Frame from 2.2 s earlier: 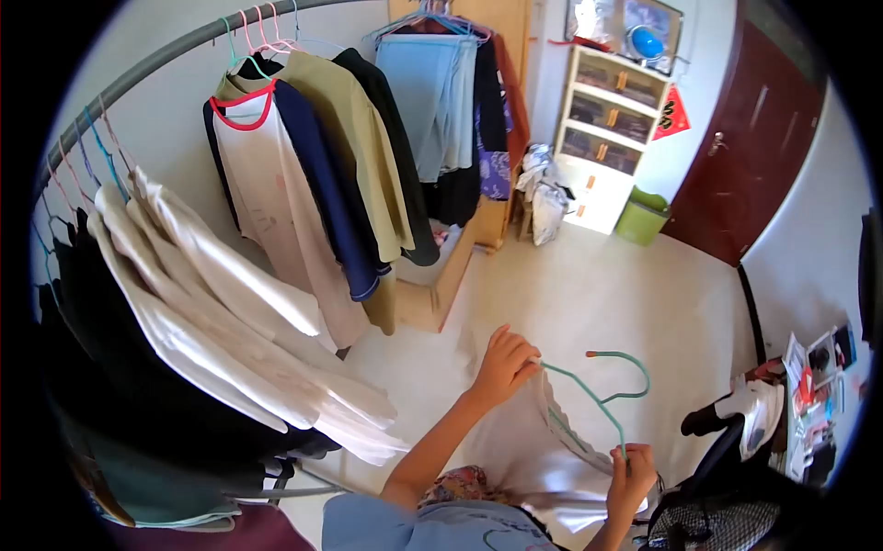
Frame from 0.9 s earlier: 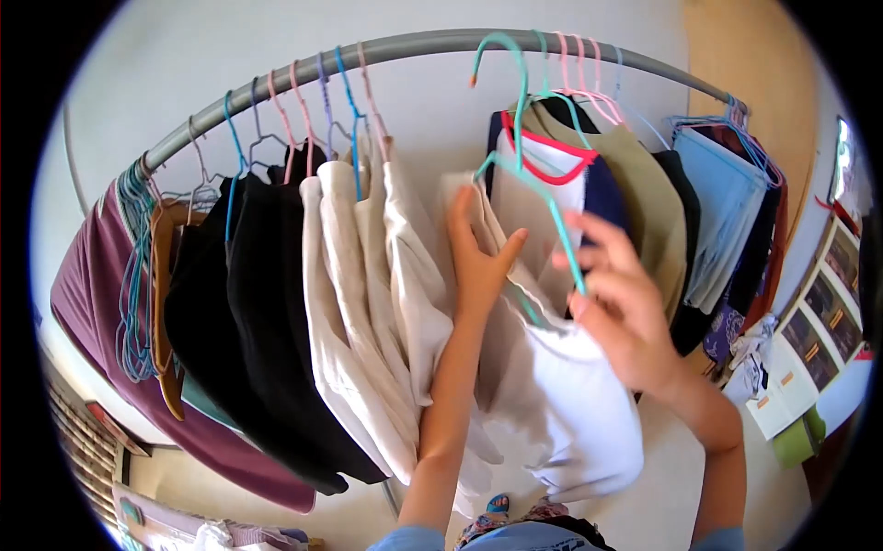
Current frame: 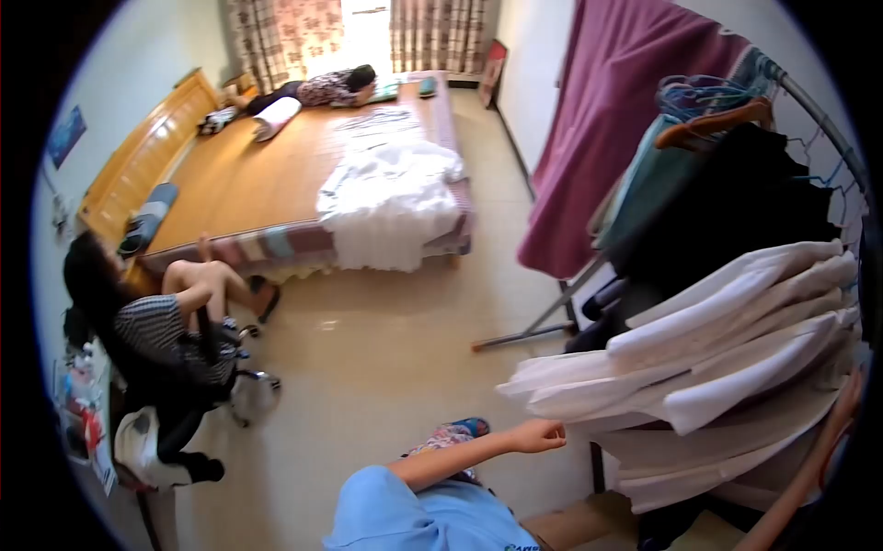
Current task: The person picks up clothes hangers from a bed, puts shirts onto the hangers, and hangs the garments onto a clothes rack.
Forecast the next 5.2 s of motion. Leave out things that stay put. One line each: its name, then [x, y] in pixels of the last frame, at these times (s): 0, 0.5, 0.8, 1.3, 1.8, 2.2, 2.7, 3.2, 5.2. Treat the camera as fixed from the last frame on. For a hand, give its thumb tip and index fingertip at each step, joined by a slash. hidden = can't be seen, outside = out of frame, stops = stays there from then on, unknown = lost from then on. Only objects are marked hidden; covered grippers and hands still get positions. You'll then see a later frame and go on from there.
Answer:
left hand: [563, 443]/[560, 439] [455, 381]/[453, 379] [408, 290]/[410, 289] [465, 185]/[467, 186] [458, 36]/[464, 38] [455, 30]/[462, 29] [494, 22]/[496, 25] [480, 21]/[480, 21] unknown
right hand: [844, 346]/[839, 342] [827, 380]/[830, 357] [467, 139]/[470, 157] [454, 54]/[451, 55] [489, 43]/[486, 45] [492, 36]/[486, 35] [524, 31]/[518, 27] [486, 44]/[481, 46] unknown

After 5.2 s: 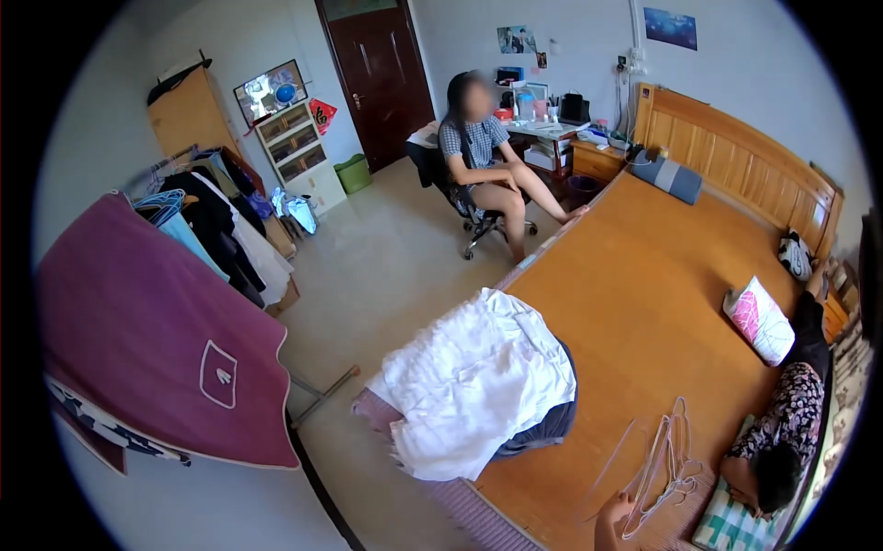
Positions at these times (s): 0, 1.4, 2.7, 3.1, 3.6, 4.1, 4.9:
light blue wire hanger: hidden [253, 330] [407, 359] [389, 406] [412, 479] [408, 453] [445, 459]

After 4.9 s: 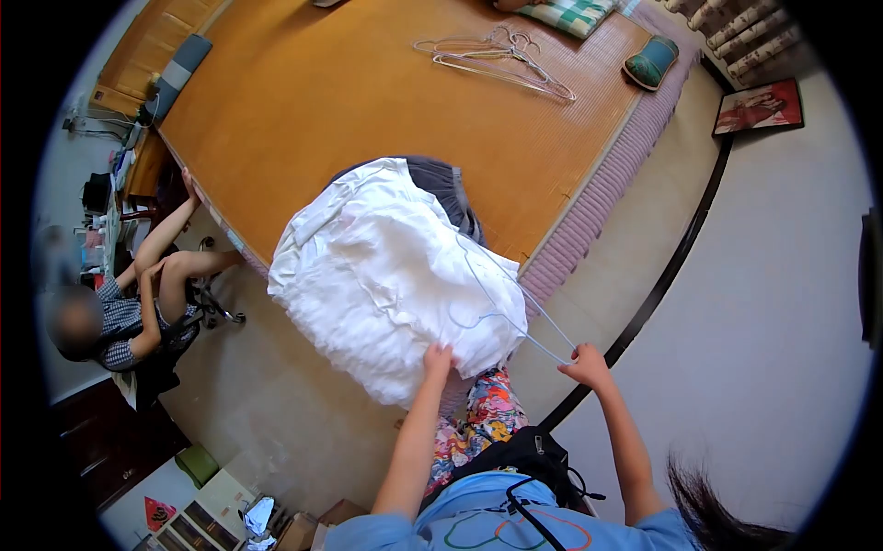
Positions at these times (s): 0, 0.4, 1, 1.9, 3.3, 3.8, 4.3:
light blue wire hanger: [508, 303] [460, 358] [400, 327] [259, 440] [296, 493] [282, 498] [293, 523]
white ruffled garment: [397, 292] [398, 320] [345, 327] [232, 399] [280, 468] [240, 503] [282, 484]
left hand: [449, 345]/[446, 350] [358, 439]/[354, 438] [383, 396]/[377, 377] [200, 463]/[182, 465] [260, 520]/[245, 518] outside [275, 543]/[261, 546]
right hand: [561, 368]/[576, 357] [522, 412]/[540, 400] [443, 388]/[446, 381] [342, 475]/[339, 468] [370, 476]/[370, 458] [357, 511]/[327, 503] [373, 503]/[358, 486]

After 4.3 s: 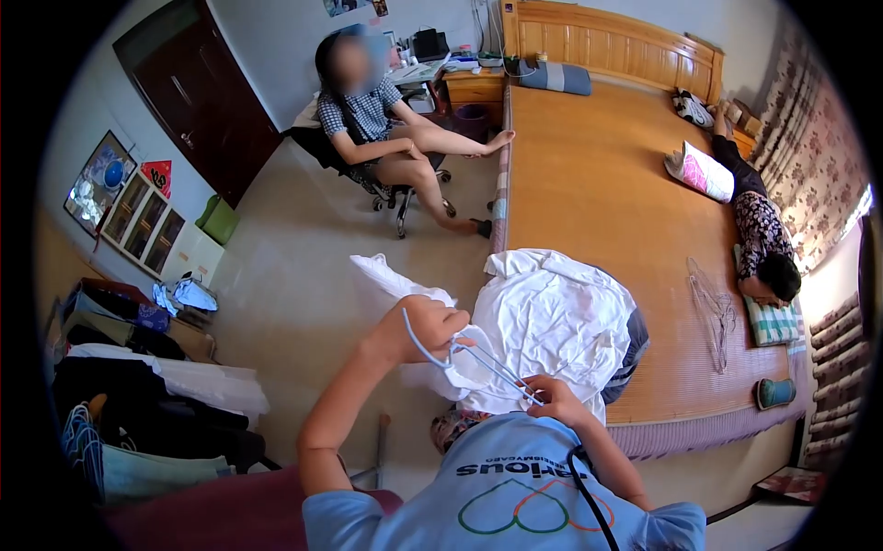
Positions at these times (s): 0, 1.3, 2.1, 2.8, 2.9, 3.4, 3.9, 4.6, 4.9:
light blue wire hanger: [469, 354] [433, 319] [389, 371] [292, 311] [277, 316] [237, 329] [217, 251] [142, 299] [138, 334]
white ruffled garment: [435, 331] [453, 323] [404, 386] [292, 305] [276, 307] [236, 320] [220, 260] [144, 305] [138, 331]
left hand: [464, 342]/[450, 327] [406, 310]/[391, 312] [402, 356]/[393, 374] [292, 314]/[285, 319] [276, 316]/[269, 321] [238, 321]/[233, 325] [209, 281]/[202, 285] [134, 326]/[134, 337] [139, 394]/[139, 402]
right hand: [526, 412]/[522, 394] [582, 284]/[581, 254] [449, 346]/[418, 312] [339, 276]/[325, 267] [321, 284]/[312, 275] [261, 316]/[254, 308] [238, 229]/[232, 223] [155, 274]/[155, 274] [146, 295]/[144, 296]

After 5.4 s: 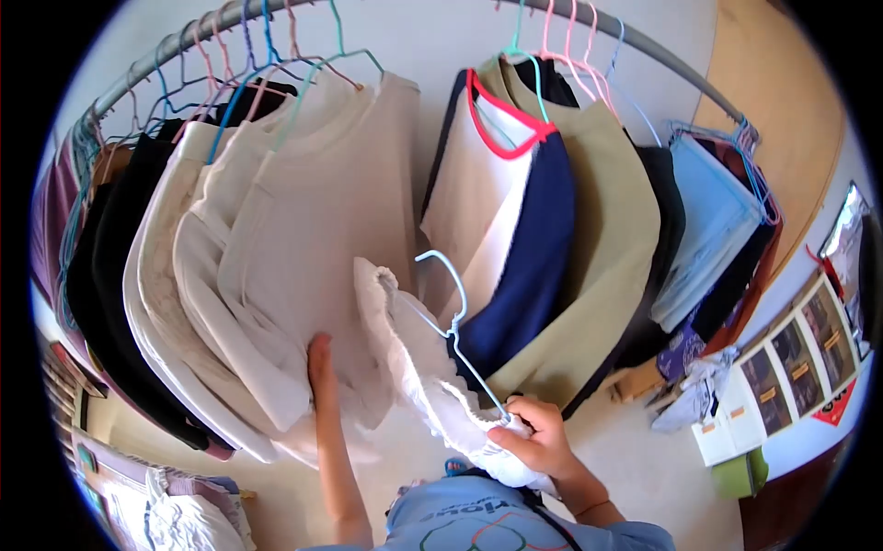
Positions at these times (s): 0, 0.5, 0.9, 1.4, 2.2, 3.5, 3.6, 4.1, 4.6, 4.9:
light blue wire hanger: [454, 332] [429, 306] [436, 268] [378, 7] hidden hidden hidden hidden hidden hidden
white ruffled garment: [441, 393] [399, 397] [424, 406] [387, 267] hidden hidden hidden hidden hidden hidden
left hand: [325, 349]/[325, 337] [333, 384]/[338, 369] [409, 426]/[408, 389] [344, 403]/[348, 378] [430, 525]/[418, 520] [168, 510]/[167, 510] [153, 490]/[155, 490] [130, 450]/[132, 452] unknown
right hand: [486, 437]/[503, 427] [461, 426]/[466, 424] [412, 431]/[450, 415] [389, 60]/[412, 85] [396, 495]/[380, 512] [93, 442]/[97, 453] [85, 423]/[87, 433] [96, 421]/[97, 417] unknown

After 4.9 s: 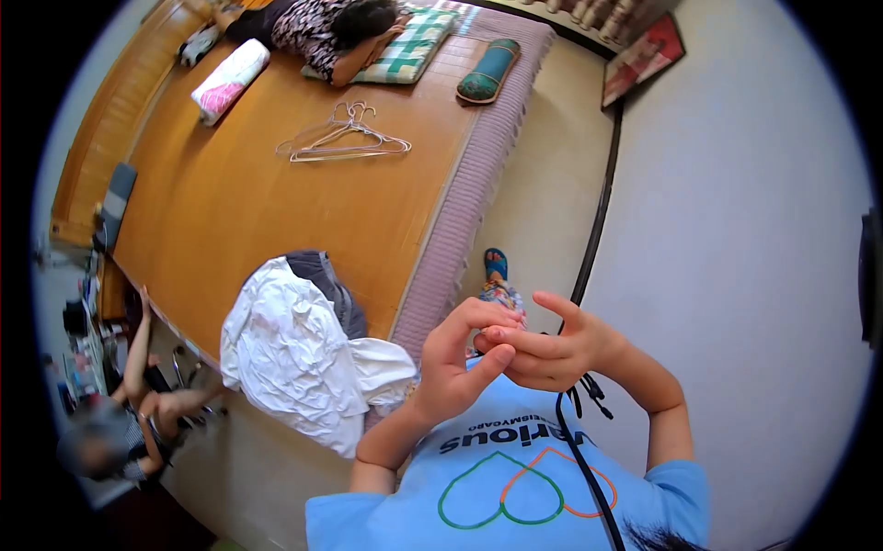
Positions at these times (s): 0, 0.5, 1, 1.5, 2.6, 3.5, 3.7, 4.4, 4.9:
pink wire hanger: hidden hidden [334, 134] [334, 134] [398, 217] [611, 407] [592, 418] [270, 400] [319, 292]
left hand: [508, 350]/[508, 323] [558, 75]/[543, 62] [446, 196]/[436, 200] [515, 244]/[511, 251] [466, 172]/[455, 204] [592, 396]/[571, 372] [565, 402]/[551, 382] [307, 380]/[316, 376] [351, 361]/[333, 359]
right hand: [512, 356]/[511, 352] [550, 102]/[545, 107] [470, 136]/[466, 135] [389, 151]/[391, 134] [456, 112]/[429, 130] [585, 331]/[583, 358] [583, 342]/[572, 369] [363, 383]/[359, 384] [399, 318]/[399, 312]

